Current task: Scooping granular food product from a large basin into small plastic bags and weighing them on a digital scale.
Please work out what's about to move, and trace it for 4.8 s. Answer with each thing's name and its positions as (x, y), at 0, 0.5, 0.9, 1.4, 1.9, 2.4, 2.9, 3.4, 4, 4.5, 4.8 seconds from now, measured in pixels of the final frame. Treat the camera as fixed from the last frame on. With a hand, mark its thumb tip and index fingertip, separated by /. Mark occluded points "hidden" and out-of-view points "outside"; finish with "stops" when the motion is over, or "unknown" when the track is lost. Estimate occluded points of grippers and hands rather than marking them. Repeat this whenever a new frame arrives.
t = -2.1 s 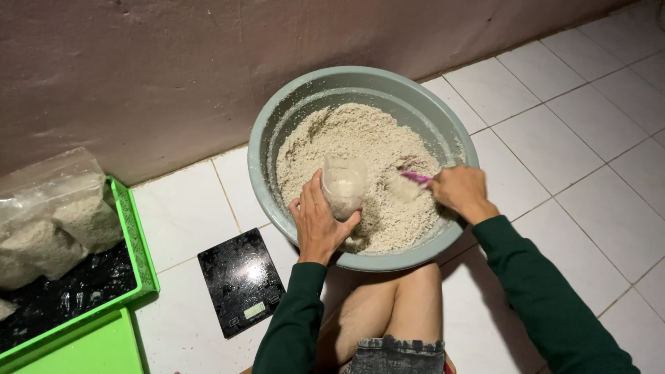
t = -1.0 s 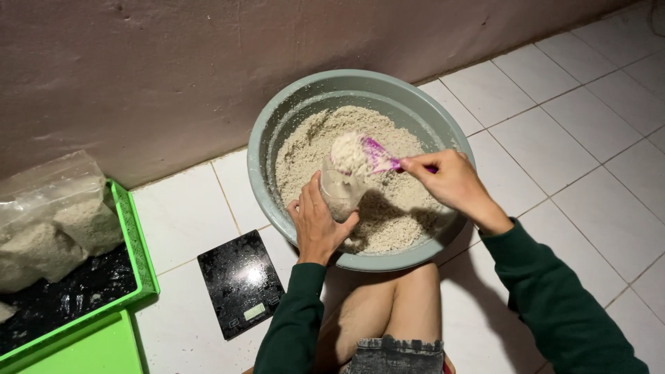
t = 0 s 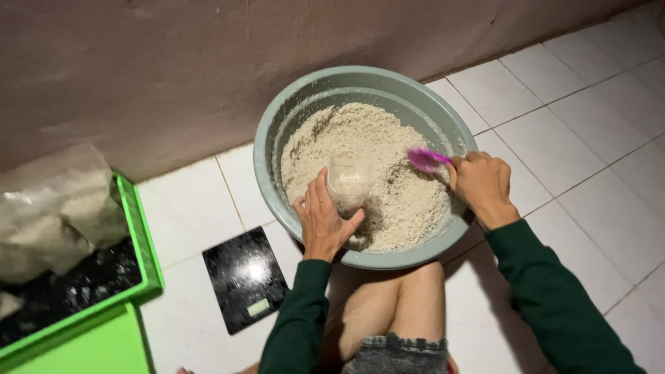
purple plastic spoon: (430, 159) (415, 187) (406, 148) (392, 147) (419, 196) stops
clear zip bag of grain: (349, 185) (345, 184) (346, 184) (346, 185) (336, 187) (335, 193) (332, 206) (304, 191) (220, 286) (230, 284) (240, 278)
left hand: (359, 213)/(326, 167) (357, 214)/(323, 169) (358, 215)/(324, 168) (359, 211)/(322, 169) (312, 175)/(315, 159) (305, 167)/(308, 173) (311, 186)/(308, 186) (275, 192)/(271, 192) (194, 301)/(196, 299) (204, 303)/(202, 297) (217, 313)/(203, 275)
right hand: (445, 163)/(456, 167) (439, 191)/(438, 196) (441, 163)/(438, 160) (427, 164)/(432, 159) (358, 202)/(357, 191) (363, 190)/(363, 192) (358, 201)/(358, 195) (336, 184)/(339, 183) (245, 270)/(241, 267) (261, 279)/(255, 271) (264, 284)/(258, 268)

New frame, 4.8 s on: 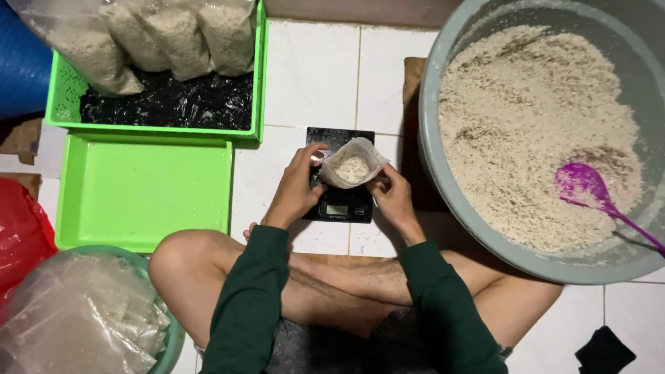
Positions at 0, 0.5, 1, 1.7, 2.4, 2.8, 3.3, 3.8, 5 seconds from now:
purple plastic spoon: (595, 195) (595, 195) (595, 195) (595, 195) (595, 195) (595, 195) (596, 173) (600, 151) outside
clear zip bag of grain: (352, 166) (361, 168) (359, 168) (354, 160) (583, 134) (566, 160) (568, 154) (567, 151) (582, 152)
left hand: (322, 189)/(326, 145) (308, 182)/(309, 164) (311, 186)/(309, 164) (326, 161)/(326, 156) (558, 105)/(553, 101) (549, 181)/(566, 119) (539, 191)/(576, 105) (547, 193)/(562, 112) (573, 185)/(569, 116)
right hand: (367, 184)/(369, 166) (379, 181)/(379, 163) (377, 181)/(375, 169) (377, 165)/(380, 161) (603, 164)/(600, 169) (599, 199)/(594, 191) (652, 183)/(644, 195) (632, 166)/(635, 167) outside

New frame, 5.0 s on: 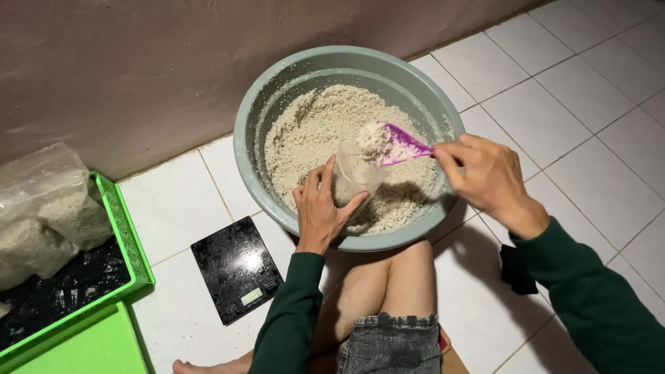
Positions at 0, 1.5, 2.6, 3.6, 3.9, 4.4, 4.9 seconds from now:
purple plastic spoon: (401, 145) (401, 164) (405, 162) (418, 170) stops
clear zip bag of grain: (357, 173) (357, 176) (356, 175) (261, 175) (213, 251) (220, 267) (247, 260)
left hand: (368, 196)/(335, 157) (368, 196)/(333, 159) (357, 188)/(332, 160) (232, 177)/(227, 181) (185, 260)/(182, 262) (199, 287)/(193, 282) (207, 306)/(206, 280)
right hand: (439, 154)/(438, 160) (429, 171)/(429, 177) (430, 169)/(429, 162) (295, 161)/(300, 162) (244, 229)/(239, 234) (239, 254)/(241, 253) (259, 243)/(255, 234)

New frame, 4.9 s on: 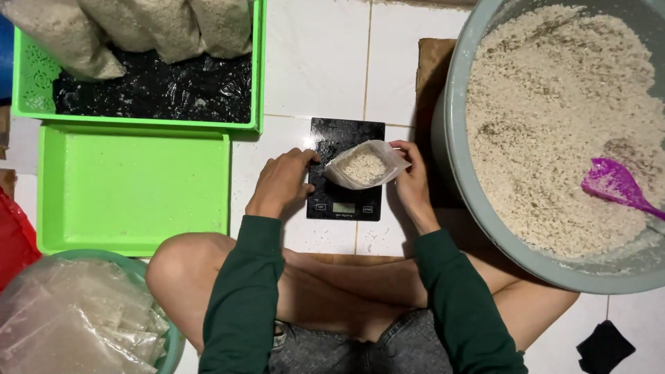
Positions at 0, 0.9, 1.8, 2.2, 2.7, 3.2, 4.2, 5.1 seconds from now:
left hand: (306, 190)/(316, 163) (341, 210)/(333, 124) (367, 177)/(363, 164) (345, 151)/(339, 144) (338, 148)/(337, 147) (347, 154)/(343, 149) (358, 164)/(355, 158) (361, 170)/(357, 161)
right hand: (388, 157)/(389, 145) (394, 166)/(387, 146) (369, 172)/(377, 162) (372, 149)/(385, 138) (371, 148)/(384, 139) (371, 151)/(386, 141) (358, 165)/(377, 145) (364, 168)/(395, 147)

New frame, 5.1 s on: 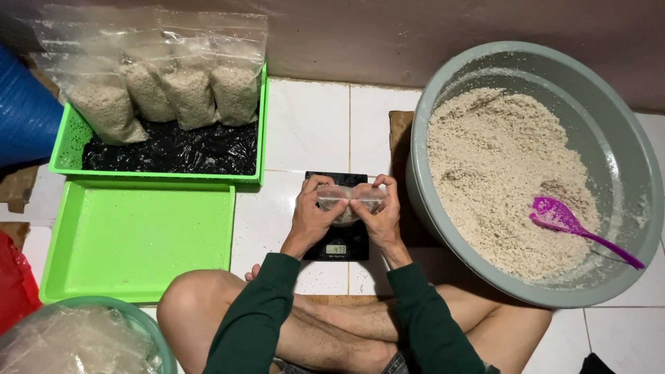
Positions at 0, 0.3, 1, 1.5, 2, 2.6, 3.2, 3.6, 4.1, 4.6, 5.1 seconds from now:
clear zip bag of grain: (347, 204) (348, 204) (348, 202) (347, 202) (345, 205) (344, 204) (329, 207) (260, 164) (143, 110) (130, 104) (127, 100)
left hand: (347, 204)/(344, 198) (347, 202)/(343, 196) (344, 202)/(342, 195) (344, 201)/(341, 194) (349, 203)/(343, 197) (338, 197)/(334, 193) (325, 230)/(311, 207) (282, 196)/(217, 174) (159, 138)/(104, 120) (149, 126)/(93, 113) (132, 119)/(120, 123)
right hand: (350, 201)/(373, 184) (359, 200)/(384, 179) (364, 196)/(391, 184) (373, 195)/(400, 185) (358, 199)/(387, 180) (354, 198)/(383, 179) (338, 208)/(376, 190) (340, 245)/(367, 212) (367, 258)/(363, 242) (364, 259)/(365, 243) (358, 262)/(360, 246)

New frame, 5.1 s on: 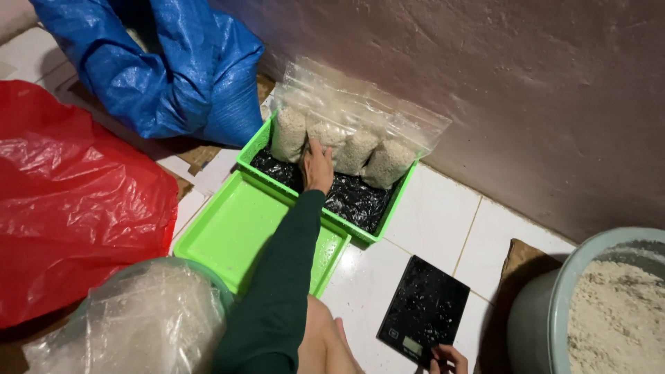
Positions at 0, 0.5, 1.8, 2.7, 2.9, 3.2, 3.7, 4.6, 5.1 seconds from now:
empty clear zip bag: hidden hidden (300, 252) (480, 345) (476, 343) (476, 348) (490, 363) (491, 367) outside
left hand: (328, 149)/(319, 148) (298, 221)/(299, 210) (326, 291)/(258, 248) outside/(501, 302) outside/(503, 311) outside/(507, 321) outside/(511, 340) (459, 306)/(463, 308) (463, 303)/(466, 314)
right hand: (434, 364)/(444, 349) (432, 340)/(438, 325) (438, 362)/(439, 347) outside/(494, 332) outside/(488, 334) outside/(486, 337) outside/(515, 338) outside/(531, 365) outside

